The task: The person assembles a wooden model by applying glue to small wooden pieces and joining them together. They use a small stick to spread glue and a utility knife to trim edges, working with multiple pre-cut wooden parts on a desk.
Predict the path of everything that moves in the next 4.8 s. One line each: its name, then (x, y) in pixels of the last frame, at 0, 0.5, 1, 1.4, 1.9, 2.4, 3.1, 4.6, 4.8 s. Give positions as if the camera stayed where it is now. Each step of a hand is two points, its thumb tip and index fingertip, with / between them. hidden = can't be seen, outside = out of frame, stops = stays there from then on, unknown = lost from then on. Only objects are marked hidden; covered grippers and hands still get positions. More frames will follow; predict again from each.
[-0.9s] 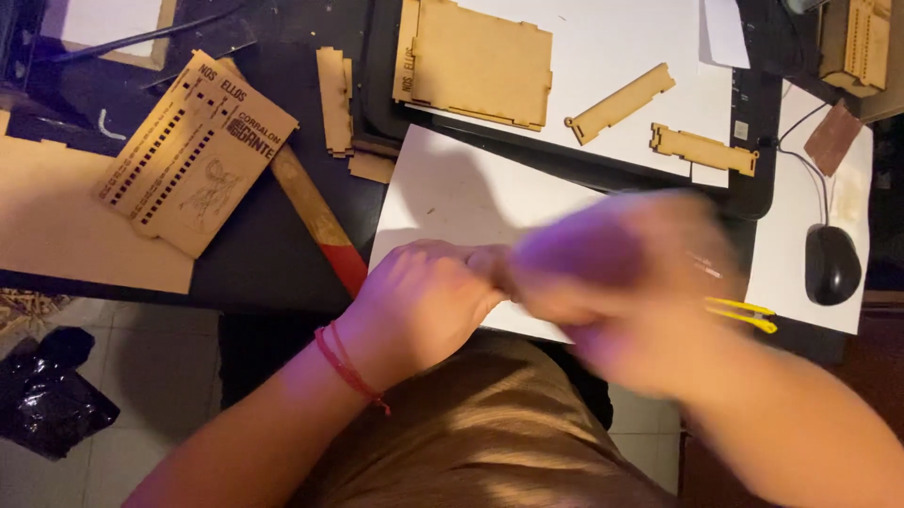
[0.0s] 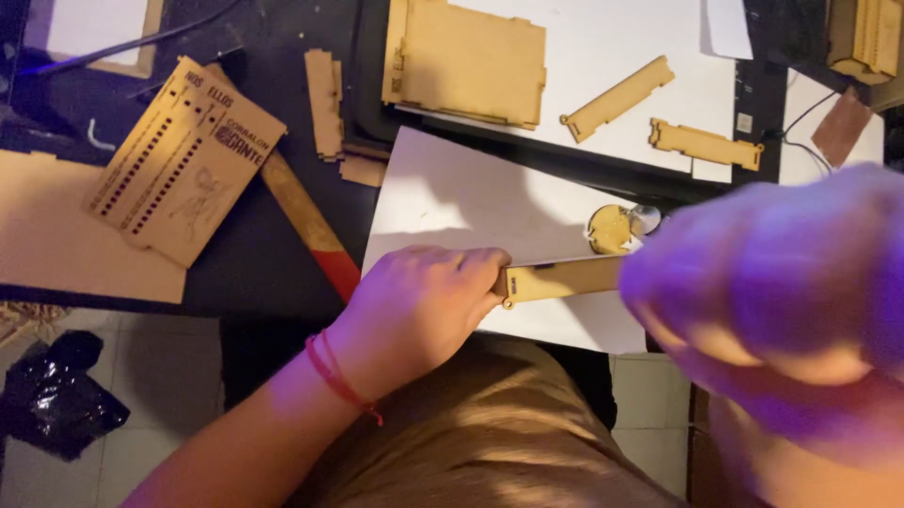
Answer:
partly assembled wooden box: (554, 279) (519, 280) (557, 275) (572, 267) (577, 284) (598, 218) (486, 231) (649, 498) outside
white paper work sheet: (501, 226) (501, 226) (501, 226) (501, 226) (501, 226) (501, 226) (533, 302) (487, 219) (487, 219)
left hand: (497, 290)/(484, 286) (488, 292)/(490, 264) (501, 299)/(484, 283) (497, 292)/(485, 275) (564, 328)/(517, 311) (557, 266)/(526, 272) (441, 303)/(406, 323) outside/(743, 416) outside/(773, 456)
right hand: (597, 295)/(673, 330) (809, 264)/(785, 300) (513, 143)/(492, 120) (703, 362)/(698, 379) (576, 318)/(598, 255) (547, 341)/(662, 290) (540, 368)/(502, 330) outside/(674, 351) outside/(671, 363)

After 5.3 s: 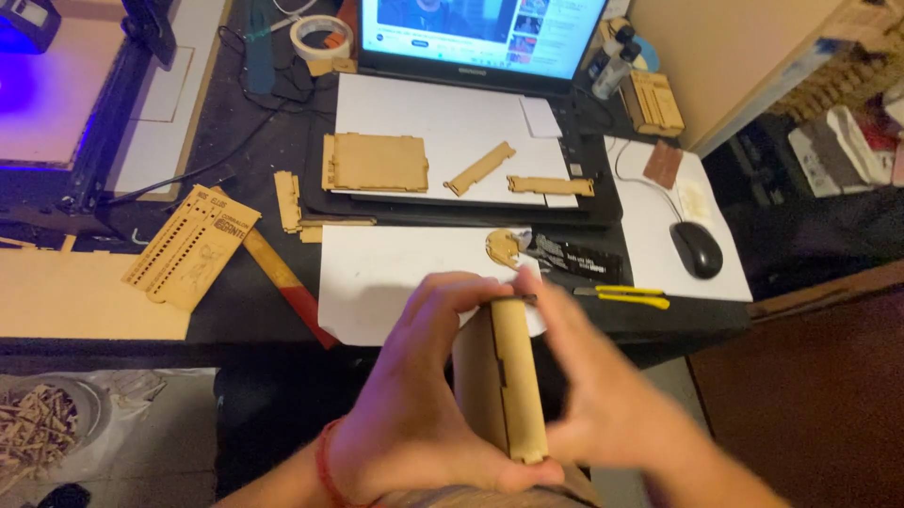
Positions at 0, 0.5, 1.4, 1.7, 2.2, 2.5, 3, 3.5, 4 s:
partly assembled wooden box: (503, 378) (500, 416) (488, 463) (493, 464) (492, 452) (496, 449) (503, 448) (503, 450) (506, 461)
yellow utility knife: (626, 295) (608, 264) (562, 414) (566, 410) (607, 397) (590, 400) (580, 366) (576, 370) (600, 396)
left hand: (550, 477)/(507, 289) outside/(515, 345) outside/(494, 385) outside/(505, 392) (517, 502)/(507, 384) (515, 483)/(511, 382) (500, 462)/(504, 375) (510, 473)/(499, 373) (505, 487)/(512, 395)
right hand: (511, 451)/(533, 276) (619, 278)/(613, 264) (586, 433)/(531, 375) (585, 430)/(535, 373) (620, 419)/(584, 361) (635, 438)/(579, 369) (567, 424)/(521, 337) (557, 419)/(512, 341) (605, 433)/(532, 380)

